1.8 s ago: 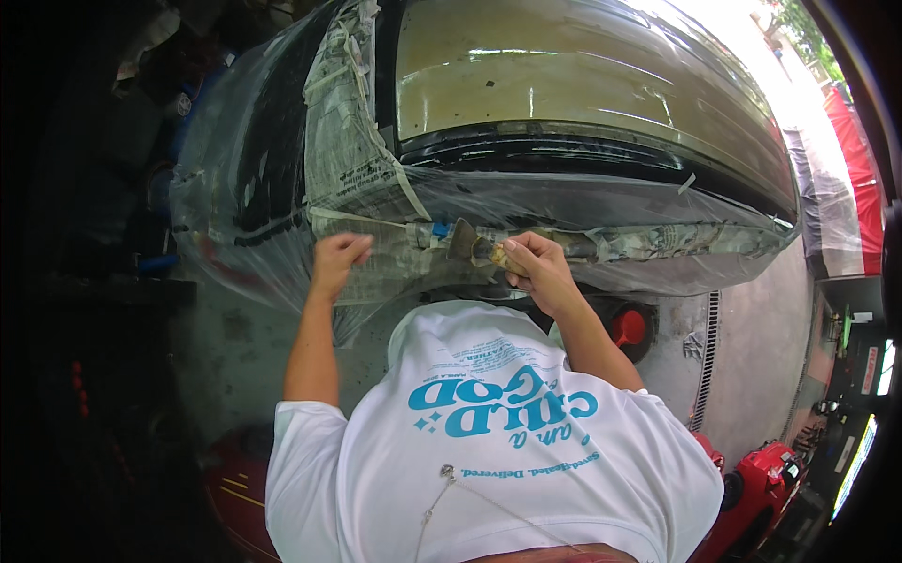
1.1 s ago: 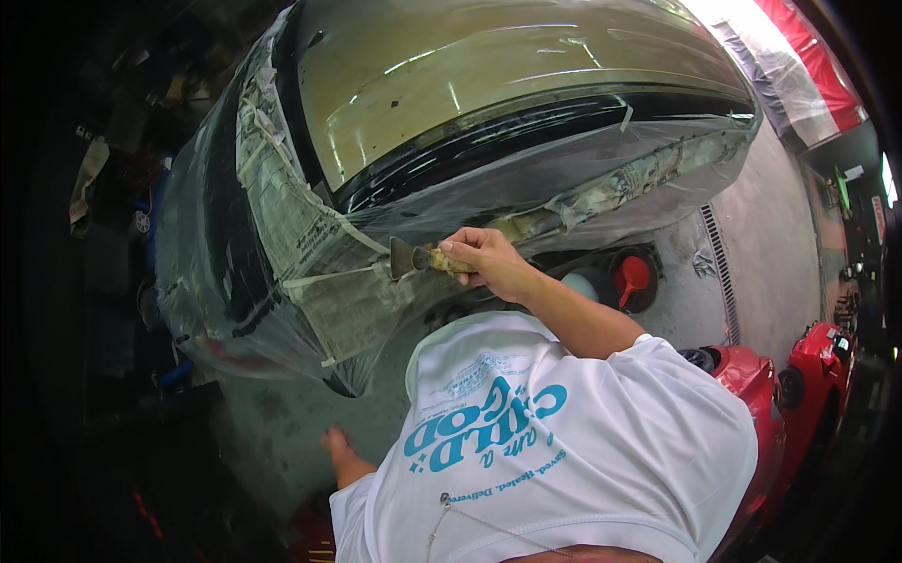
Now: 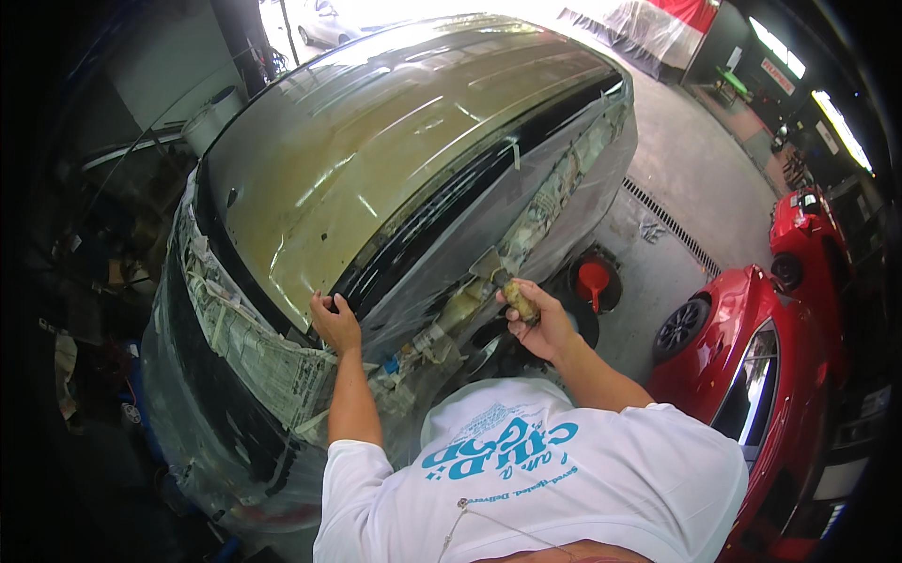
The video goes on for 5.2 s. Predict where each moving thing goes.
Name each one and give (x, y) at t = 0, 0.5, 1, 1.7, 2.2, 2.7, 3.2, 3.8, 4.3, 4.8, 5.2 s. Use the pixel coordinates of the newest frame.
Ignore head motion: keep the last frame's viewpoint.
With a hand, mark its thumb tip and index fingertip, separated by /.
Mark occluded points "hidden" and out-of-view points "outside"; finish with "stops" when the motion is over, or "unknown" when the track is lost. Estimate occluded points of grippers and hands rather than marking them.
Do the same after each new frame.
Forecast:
metal scraper with wooden handle: (507, 286) (474, 265) (433, 234) (384, 199) (378, 209) (388, 210) (376, 213) (385, 208) (381, 206) (391, 219) (384, 207)
left hand: (337, 296)/(319, 292) (340, 299)/(326, 295) (338, 301)/(318, 294) (332, 303)/(306, 296) stops
right hand: (525, 286)/(515, 280) (485, 269)/(480, 258) (408, 214)/(408, 208) (387, 204)/(385, 189) (384, 205)/(383, 194) (387, 212)/(388, 200) (372, 216)/(368, 206) (382, 208)/(379, 199) (379, 209)/(377, 198) (389, 220)/(389, 208) (382, 207)/(377, 199)

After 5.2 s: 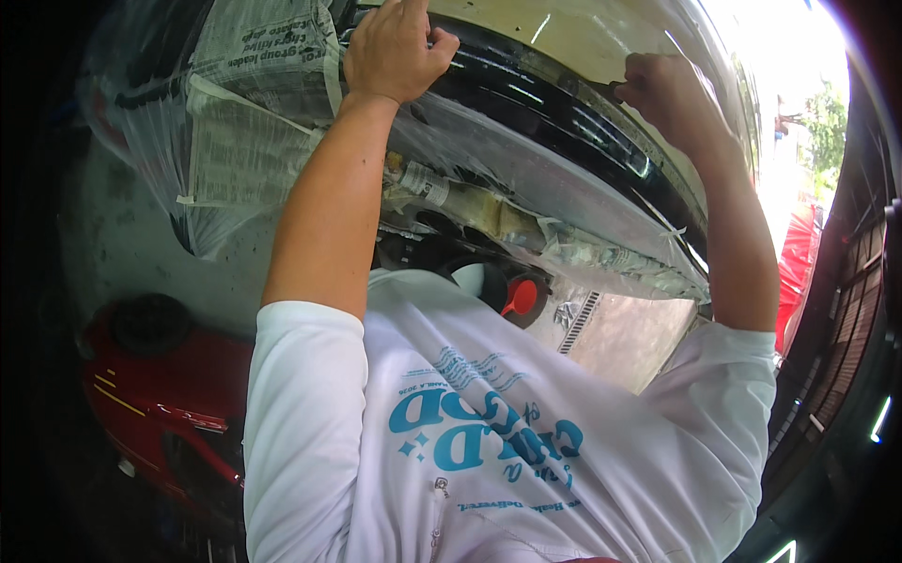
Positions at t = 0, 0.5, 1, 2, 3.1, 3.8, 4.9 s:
metal scraper with wooden handle: (620, 90) (622, 81) (614, 101) (606, 76) (603, 99) hidden (614, 86)
right hand: (620, 88)/(632, 80) (622, 78)/(637, 74) (615, 101)/(631, 103) (606, 68)/(621, 66) (606, 100)/(623, 106) (612, 126)/(618, 119) (613, 88)/(619, 81)

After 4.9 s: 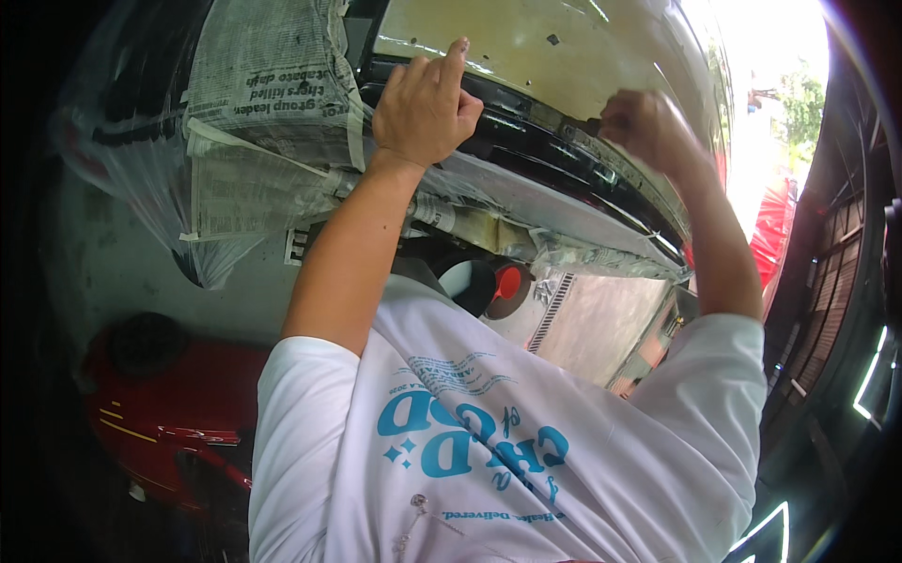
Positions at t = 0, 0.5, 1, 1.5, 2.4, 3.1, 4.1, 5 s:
metal scraper with wooden handle: (603, 128) (590, 116) (606, 140) (589, 118) (605, 126) (598, 131) (652, 169) (545, 318)
left hand: (459, 90)/(466, 38) (454, 96)/(459, 43) (457, 95)/(463, 43) (452, 93)/(461, 44) (453, 96)/(457, 49) (450, 93)/(454, 50) (447, 92)/(446, 49) (542, 293)/(537, 282)
right hand: (602, 130)/(607, 122) (594, 112)/(603, 107) (608, 149)/(615, 144) (597, 116)/(599, 106) (608, 133)/(619, 124) (600, 141)/(615, 135) (653, 181)/(666, 171) (556, 328)/(544, 315)

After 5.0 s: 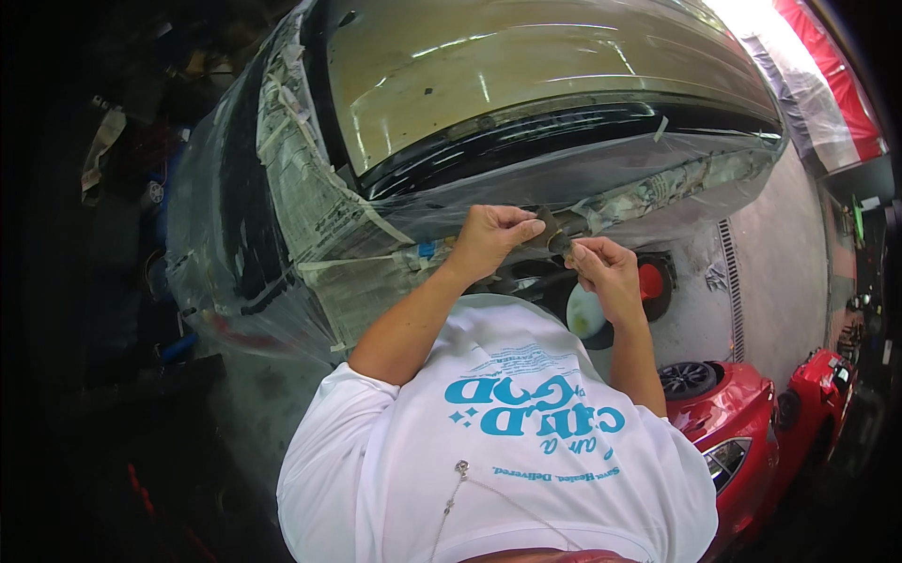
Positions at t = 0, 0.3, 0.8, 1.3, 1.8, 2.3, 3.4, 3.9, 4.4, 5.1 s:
metal scraper with wooden handle: (564, 246) (541, 261) (538, 238) (536, 202) (501, 123) (486, 113) (484, 101) (479, 105) (481, 116) (472, 107)
left hand: (539, 227)/(539, 225) (509, 234)/(510, 233) (370, 318)/(367, 324) (369, 391)/(366, 385) (397, 156)/(384, 151) (400, 160)/(387, 153) (401, 164)/(379, 151) stops
right hand: (576, 247)/(569, 246) (554, 260)/(551, 259) (557, 241)/(548, 238) (547, 217)/(545, 199) (506, 132)/(499, 117) (494, 116)/(495, 112) (481, 96)/(484, 87) (476, 100)/(478, 90) (477, 113)/(484, 101) (469, 103)/(472, 91)

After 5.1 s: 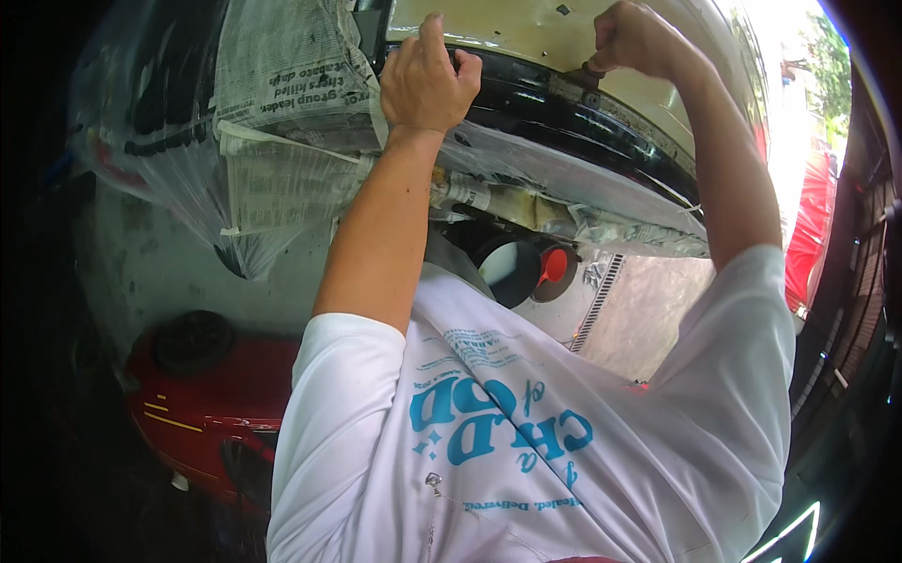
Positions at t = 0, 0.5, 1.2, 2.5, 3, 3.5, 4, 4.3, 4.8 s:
right hand: (596, 64)/(607, 55) (604, 93)/(615, 87) (582, 103)/(592, 99) (596, 118)/(588, 99) (602, 100)/(602, 91) (593, 93)/(592, 86) (592, 88)/(597, 82) (584, 81)/(587, 71) (590, 88)/(595, 77)

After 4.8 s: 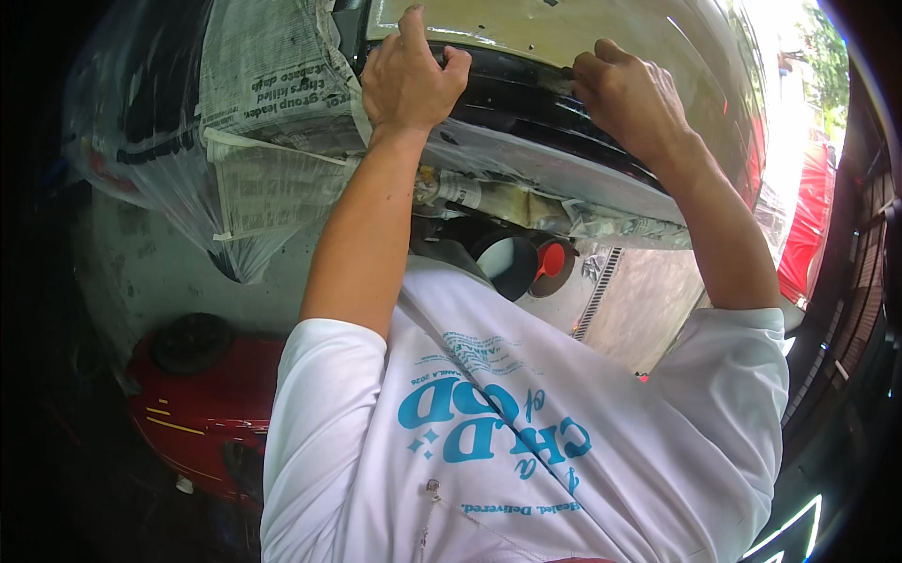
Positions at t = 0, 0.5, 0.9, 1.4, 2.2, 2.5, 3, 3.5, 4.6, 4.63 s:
metal scraper with wooden handle: (575, 77) (580, 67) (573, 58) (574, 63) (661, 115) (646, 219) (606, 278) (538, 285) (545, 226) (547, 223)
left hand: (450, 52)/(418, 11) (447, 51)/(415, 12) (447, 52)/(415, 15) (443, 49)/(411, 13) (435, 49)/(402, 13) (429, 38)/(405, 18) (601, 253)/(592, 243) (538, 235)/(531, 230) (263, 338)/(255, 339) (261, 329)/(252, 334)
right hand: (581, 86)/(586, 74) (583, 74)/(593, 63) (576, 57)/(582, 48) (579, 59)/(588, 47) (670, 121)/(667, 115) (658, 232)/(648, 223) (618, 292)/(610, 284) (553, 293)/(545, 282) (554, 230)/(538, 208) (554, 230)/(543, 208)

